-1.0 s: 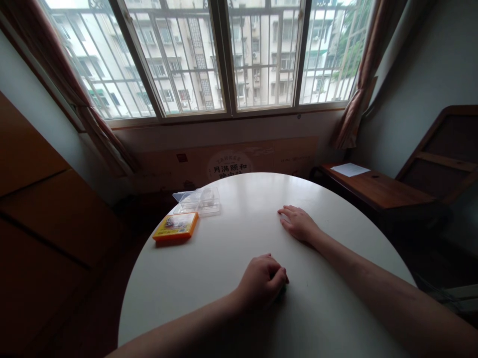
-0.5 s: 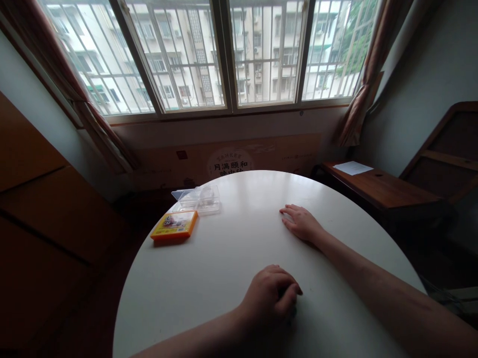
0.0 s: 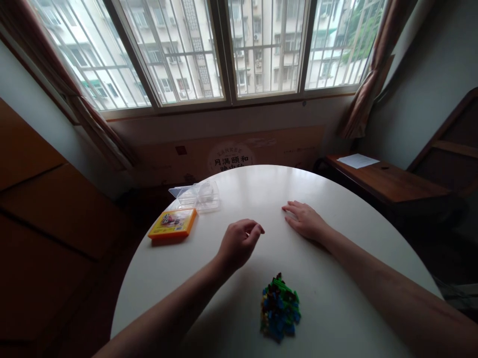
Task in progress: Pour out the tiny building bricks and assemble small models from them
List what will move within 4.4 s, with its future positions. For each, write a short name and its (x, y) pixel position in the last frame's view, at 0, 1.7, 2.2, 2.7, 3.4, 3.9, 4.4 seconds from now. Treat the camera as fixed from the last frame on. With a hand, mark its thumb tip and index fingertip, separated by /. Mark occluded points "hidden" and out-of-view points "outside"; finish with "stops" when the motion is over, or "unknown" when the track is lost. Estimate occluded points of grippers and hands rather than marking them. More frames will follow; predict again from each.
small clear hinged plastic box: (205, 191) (205, 191) (221, 188) (239, 185) (266, 219) (271, 235) (267, 236)
right hand: (288, 218)/(284, 209) (288, 217)/(282, 208) (287, 217)/(282, 208) (287, 216)/(282, 208) (290, 225)/(282, 217) (279, 241)/(269, 227) (276, 245)/(270, 231)

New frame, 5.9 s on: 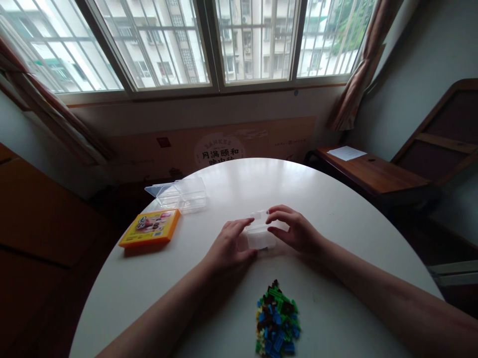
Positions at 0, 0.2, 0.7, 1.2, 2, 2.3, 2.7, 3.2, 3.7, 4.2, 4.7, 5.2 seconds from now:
left hand: (253, 251)/(256, 221) (257, 251)/(255, 221) (253, 240)/(252, 226) (249, 239)/(249, 226) (265, 330)/(243, 322) (258, 310)/(248, 314) (247, 302)/(248, 306) (247, 308)/(243, 310) (247, 318)/(240, 315) (253, 310)/(240, 312) (256, 299)/(240, 304) (250, 305)/(242, 306)
right hand: (271, 229)/(267, 225) (270, 232)/(262, 219) (269, 233)/(262, 225) (274, 230)/(267, 219) (291, 311)/(282, 316) (292, 294)/(283, 300) (287, 307)/(274, 312) (287, 305)/(273, 310) (285, 325)/(273, 332) (289, 321)/(281, 330) (275, 268)/(267, 268) (274, 258)/(267, 259)

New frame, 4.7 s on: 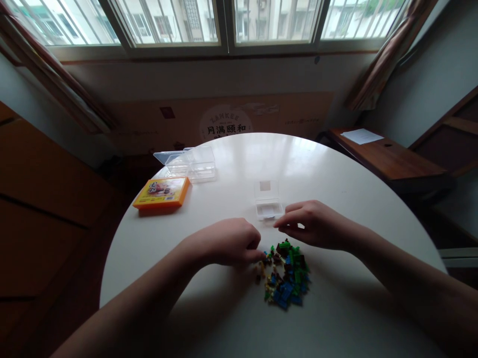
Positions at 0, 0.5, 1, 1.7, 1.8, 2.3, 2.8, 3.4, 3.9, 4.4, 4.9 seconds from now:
small clear hinged plastic box: (268, 205) (268, 205) (268, 206) (268, 204) (269, 205) (270, 219) stops
left hand: (263, 257)/(248, 261) (258, 262)/(249, 262) (245, 244)/(247, 248) (244, 233)/(240, 240) (245, 231)/(240, 238) (243, 226)/(240, 230) (243, 222)/(238, 229) (255, 216)/(255, 221) (271, 219)/(270, 220) (270, 218)/(269, 220) (260, 233)/(250, 232)
right hand: (283, 233)/(275, 233) (282, 224)/(275, 225) (283, 219)/(275, 220) (280, 216)/(277, 219) (280, 218)/(277, 222) (287, 235)/(283, 238) (282, 229)/(279, 233) (279, 223)/(274, 224) (278, 220)/(271, 213) (278, 221)/(275, 220) (277, 222)/(274, 225)

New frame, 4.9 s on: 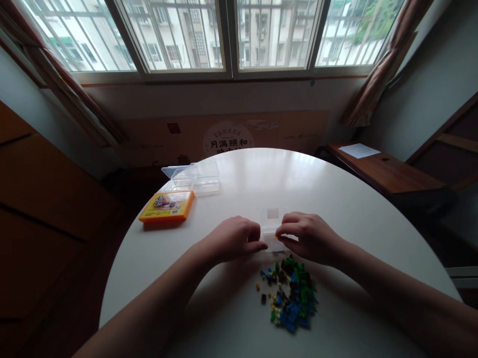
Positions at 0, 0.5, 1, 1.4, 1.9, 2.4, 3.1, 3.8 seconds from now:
tiny yellow brick: (277, 237) (272, 239) (268, 237) (267, 236) stops
right hand: (282, 237)/(279, 240) (278, 239)/(273, 242) (278, 240)/(276, 247) (277, 241)/(283, 248) (276, 239)/(281, 247) (273, 239)/(279, 246) stops

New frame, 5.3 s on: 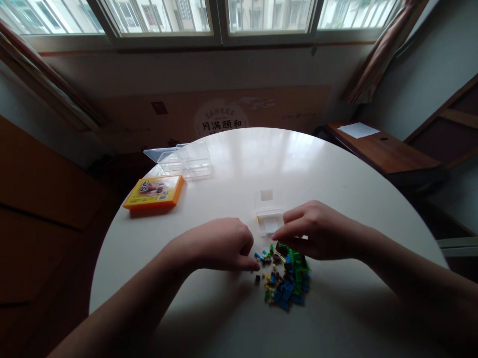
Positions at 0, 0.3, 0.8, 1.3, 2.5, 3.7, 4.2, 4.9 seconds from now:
left hand: (257, 269)/(241, 268) (262, 281)/(239, 275) (268, 282)/(245, 276) (257, 272)/(240, 273) (248, 248)/(229, 252) (258, 227)/(239, 239) (260, 226)/(244, 234) (260, 227)/(243, 235)
right hand: (285, 246)/(275, 247) (293, 286)/(290, 296) (300, 282)/(294, 296) unknown

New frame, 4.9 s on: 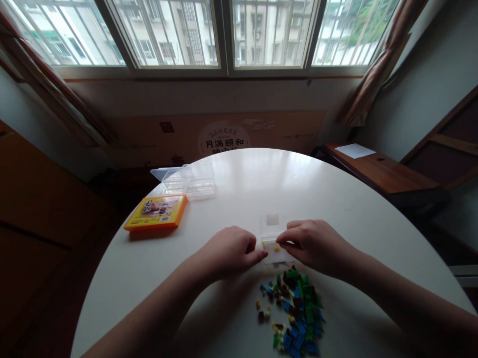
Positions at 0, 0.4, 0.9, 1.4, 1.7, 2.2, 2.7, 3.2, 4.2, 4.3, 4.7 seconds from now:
tiny yellow brick: (277, 249) (274, 248) (273, 248) (268, 246) (265, 245) stops
left hand: (267, 253)/(249, 262) (266, 253)/(249, 262) (266, 254)/(249, 263) (266, 254)/(250, 263) (266, 253)/(249, 263) (266, 254)/(248, 262) (265, 253)/(249, 262) (263, 253)/(246, 261) (263, 263)/(259, 240) stops
right hand: (283, 245)/(277, 249) (282, 248)/(277, 254) (279, 247)/(277, 253) (281, 249)/(277, 255) (279, 248)/(270, 251) (275, 248)/(266, 249) (277, 248)/(267, 248) (281, 249)/(270, 251) (278, 252)/(279, 258) stops

